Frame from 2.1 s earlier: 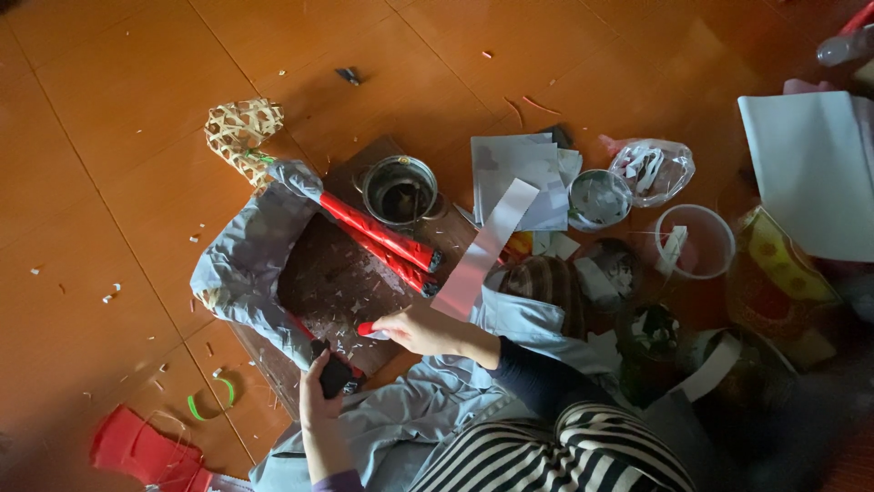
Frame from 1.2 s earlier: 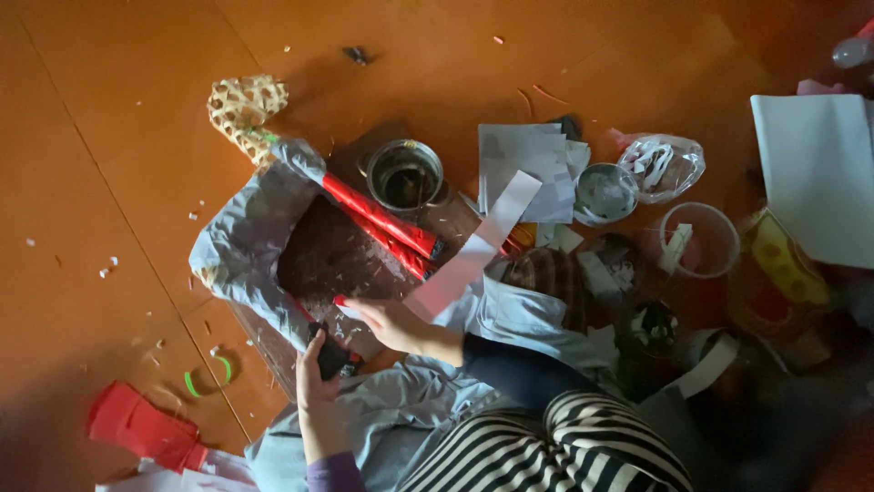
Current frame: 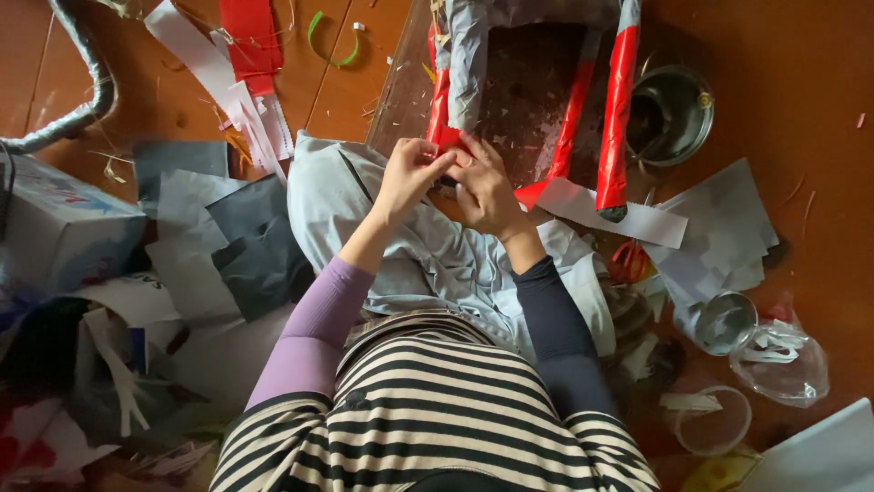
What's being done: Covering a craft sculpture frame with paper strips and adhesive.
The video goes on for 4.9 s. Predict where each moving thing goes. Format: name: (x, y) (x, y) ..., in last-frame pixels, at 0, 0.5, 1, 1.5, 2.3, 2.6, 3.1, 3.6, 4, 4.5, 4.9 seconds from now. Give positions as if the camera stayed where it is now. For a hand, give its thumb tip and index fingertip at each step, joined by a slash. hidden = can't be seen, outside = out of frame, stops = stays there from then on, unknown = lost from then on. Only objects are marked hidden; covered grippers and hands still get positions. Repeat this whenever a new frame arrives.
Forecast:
paper-covered bamboo horse frame: (512, 41) (522, 43) (527, 56) (533, 52) (532, 46) (535, 44) (533, 30) outside (658, 1) outside outside
red and white paper strip: (546, 191) (531, 185) (543, 158) (542, 158) (545, 153) (547, 149) (549, 161) (554, 152) (480, 89) (586, 86) (554, 84)
left hand: (448, 154)/(437, 153) (434, 146)/(440, 148) (431, 134)/(438, 142) (467, 137)/(459, 114) (486, 150)/(470, 119) (486, 152)/(469, 120) (452, 125)/(475, 124) (461, 147)/(431, 107) (481, 27)/outside (531, 126)/(526, 84) (524, 136)/(521, 116)
right hand: (464, 181)/(442, 165) (494, 178)/(460, 200) (502, 148)/(511, 141) (499, 144)/(506, 139) (516, 138)/(509, 129) (514, 188)/(500, 187) (470, 120)/(500, 104) (456, 135)/(450, 136) (491, 152)/(558, 106) (535, 121)/(523, 126) (584, 116)/(581, 113)

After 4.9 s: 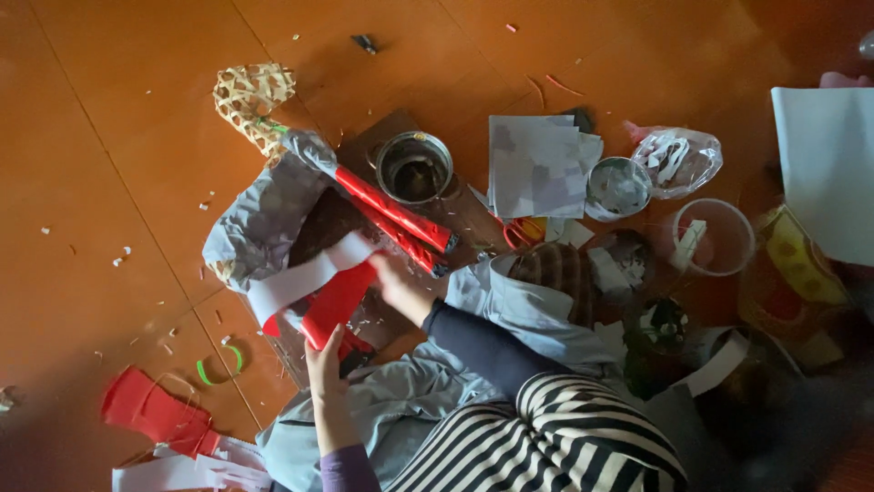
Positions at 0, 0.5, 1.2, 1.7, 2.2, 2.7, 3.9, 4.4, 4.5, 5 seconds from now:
paper-covered bamboo horse frame: (280, 212) (267, 215) (261, 252) (269, 260) (272, 257) (264, 274) (252, 240) (249, 249) (245, 249) (259, 240)
red and white paper strip: (325, 277) (368, 273) (228, 390) (352, 282) (345, 305) (275, 391) (279, 339) (190, 360) (197, 324) (226, 310)
left hand: (336, 327)/(325, 318) (331, 327)/(327, 321) (199, 398)/(132, 432) (311, 355)/(254, 371) (348, 353)/(295, 360) (298, 383)/(228, 416) (309, 330)/(253, 344) (263, 332)/(215, 345) (260, 312)/(231, 325) (228, 321)/(214, 287)
right hand: (369, 257)/(368, 257) (303, 338)/(318, 323) (287, 362)/(287, 333) (336, 330)/(329, 336) (306, 339)/(320, 344) (289, 355)/(282, 372) (255, 323)/(253, 318) (256, 332)/(248, 343) (270, 325)/(251, 334) (283, 336)/(281, 357)

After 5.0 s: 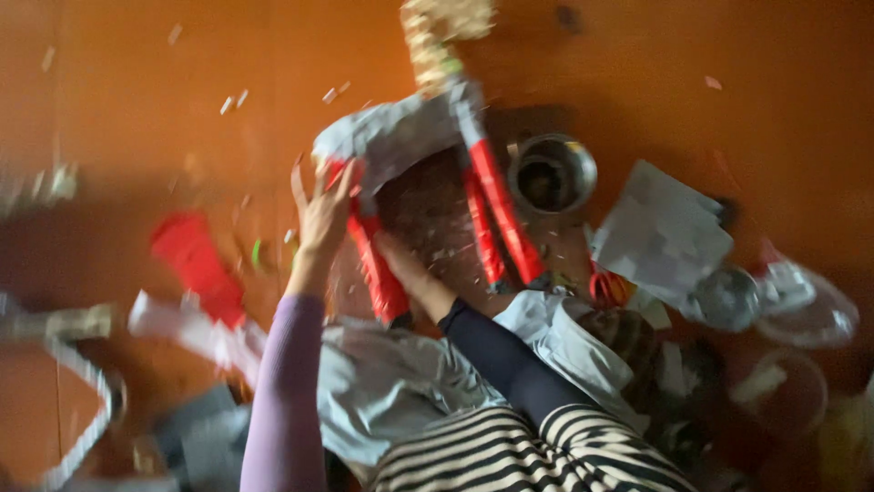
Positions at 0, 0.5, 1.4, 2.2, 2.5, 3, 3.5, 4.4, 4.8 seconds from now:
paper-covered bamboo horse frame: (399, 141) (412, 130) (238, 98) (255, 158) (255, 154) (227, 177) (281, 204) stops
red and white paper strip: (348, 184) (380, 218) hidden hidden hidden hidden hidden hidden hidden
left hand: (344, 194)/(351, 159) (372, 163)/(366, 138) (291, 296)/(251, 267) (297, 309)/(250, 283) (293, 302)/(245, 279) (263, 295)/(250, 277) (227, 287)/(209, 277) (428, 314)/(430, 303) (423, 347)/(422, 339)
right hand: (377, 235)/(362, 251) (388, 277)/(394, 239) (365, 282)/(357, 227) (343, 285)/(341, 235) (352, 271)/(349, 231) (380, 281)/(387, 233) (566, 269)/(564, 257) (414, 405)/(410, 392) (415, 357)/(418, 354)

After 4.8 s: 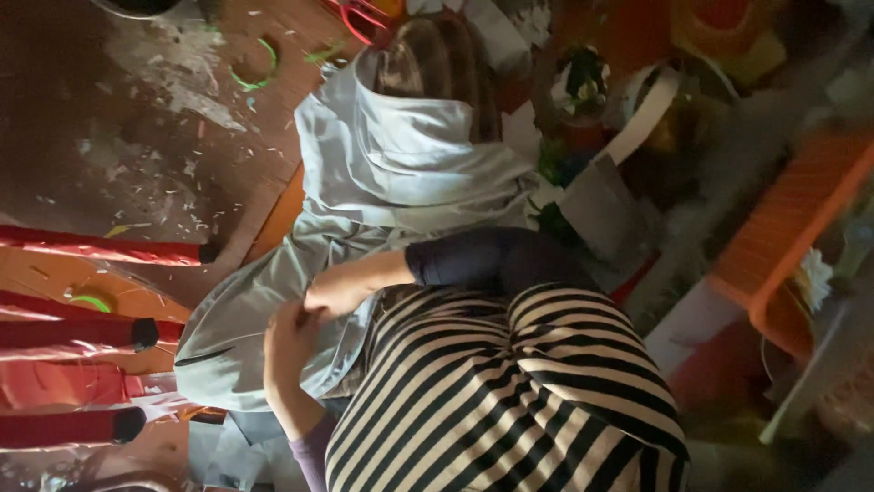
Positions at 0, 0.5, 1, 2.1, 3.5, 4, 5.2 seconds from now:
red and white paper strip: hidden hidden hidden (151, 485) outside (251, 406) (246, 376)
left hand: (317, 312)/(310, 305) (335, 360)/(327, 348) (270, 461)/(266, 460) (185, 472)/outside outside (281, 425)/(279, 411) (206, 388)/(206, 373)
right hand: (320, 327)/(322, 317) (344, 360)/(331, 351) (347, 407)/(347, 397) (317, 420)/(334, 410) (308, 421)/(327, 410) (258, 401)/(241, 399) (225, 365)/(220, 362)

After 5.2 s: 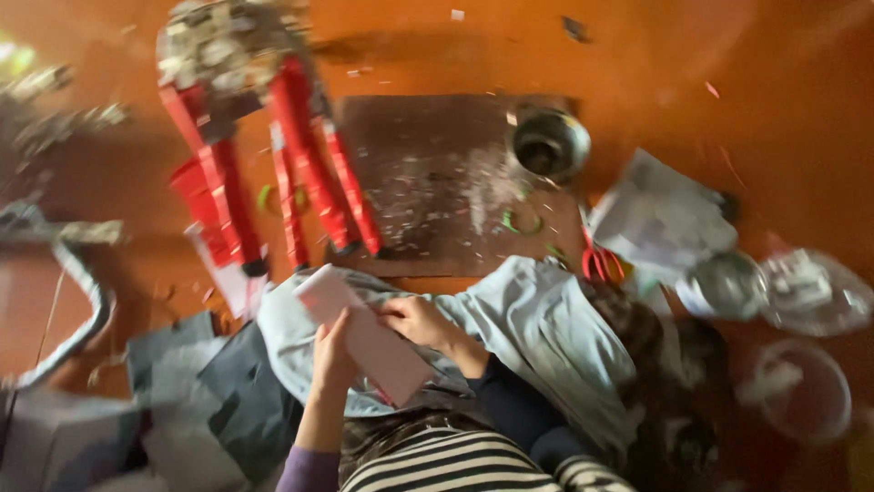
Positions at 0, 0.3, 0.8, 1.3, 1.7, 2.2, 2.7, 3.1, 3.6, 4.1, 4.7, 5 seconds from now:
red and white paper strip: (366, 339) (364, 324) (406, 313) (391, 348) (390, 346) (393, 288) (408, 283) (405, 274) (416, 300) (417, 276) (423, 253) (415, 270)
red and white paper strip: hidden hidden hidden hidden (385, 374) (427, 296) (546, 242) (628, 236) (586, 245) stops
red and white paper strip: hidden hidden hidden hidden hidden hidden (449, 301) (420, 300) (411, 317) (406, 268) (419, 256) (408, 269)
left hand: (344, 313)/(352, 307) (352, 303)/(357, 293) (385, 331)/(399, 344) (396, 331)/(409, 338) (395, 322)/(411, 325) (395, 346)/(357, 285) (391, 338)/(390, 338) (385, 323)/(380, 316) (424, 286)/(425, 248) (408, 240)/(419, 220) (412, 225)/(427, 195) (413, 244)/(402, 240)
right hand: (380, 321)/(375, 315) (381, 320)/(387, 316) (474, 265)/(448, 254) (410, 302)/(415, 255) (409, 316)/(410, 304) (474, 251)/(470, 251) (599, 224)/(597, 225) (664, 255)/(673, 254) (428, 294)/(417, 263) (435, 238)/(446, 247) (418, 216)/(417, 221) (414, 235)/(416, 232)

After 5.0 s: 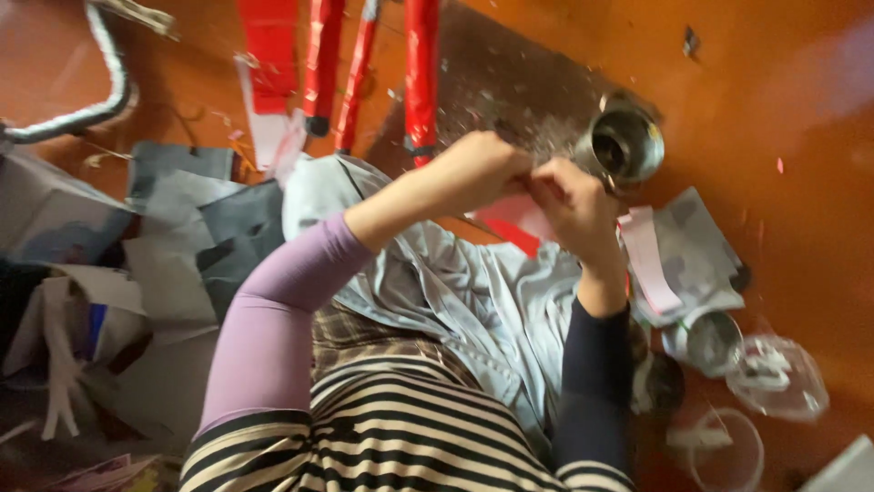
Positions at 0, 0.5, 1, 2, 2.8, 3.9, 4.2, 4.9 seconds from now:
red and white paper strip: (512, 219) (524, 228) (597, 211) (544, 213) (527, 238) (552, 203) (547, 208) (543, 200)
thin glue brush: hidden hidden hidden hidden hidden (715, 227) (672, 218) (582, 161)
left hand: (523, 191)/(513, 181) (534, 200)/(530, 176) (515, 183)/(506, 175) (388, 344)/(396, 328) (489, 274)/(506, 217) (518, 233)/(517, 220) (514, 232)/(511, 227) (512, 229)/(509, 230)
right hand: (534, 183)/(535, 181) (546, 185)/(550, 199) (642, 178)/(635, 182) (560, 214)/(573, 193) (550, 241)/(540, 227) (706, 254)/(712, 249) (662, 257)/(665, 243) (588, 188)/(587, 177)

